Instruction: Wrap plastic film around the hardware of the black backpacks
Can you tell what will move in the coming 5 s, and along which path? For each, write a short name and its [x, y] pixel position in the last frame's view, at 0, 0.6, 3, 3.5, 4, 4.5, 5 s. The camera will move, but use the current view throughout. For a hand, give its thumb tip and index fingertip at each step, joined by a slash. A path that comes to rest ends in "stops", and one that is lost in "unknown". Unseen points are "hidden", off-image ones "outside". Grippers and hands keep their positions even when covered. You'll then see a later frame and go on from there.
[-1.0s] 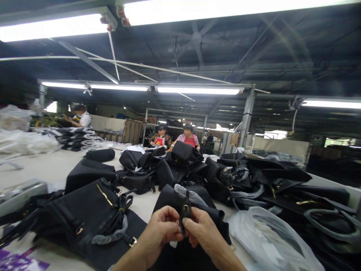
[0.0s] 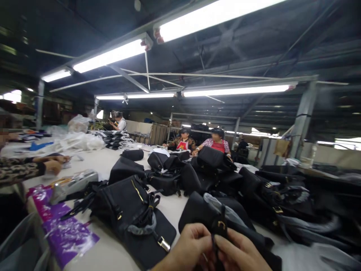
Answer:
black backpack with gold hardware: [221, 237] [220, 241] [208, 229] [208, 233] [210, 238] [219, 238] [220, 240]
right hand: [212, 235]/[213, 246] [221, 246]/[217, 243] [224, 214]/[224, 217] [222, 218]/[223, 226] [226, 223]/[231, 237] [230, 230]/[235, 246] [231, 229]/[236, 245]

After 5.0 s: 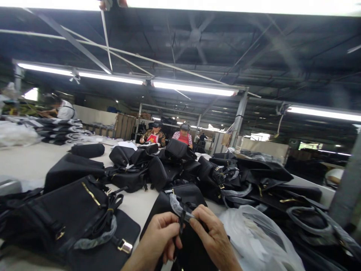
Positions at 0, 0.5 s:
black backpack with gold hardware: [180, 230] [180, 248]
left hand: [183, 225]/[184, 230] [187, 228]/[180, 239]

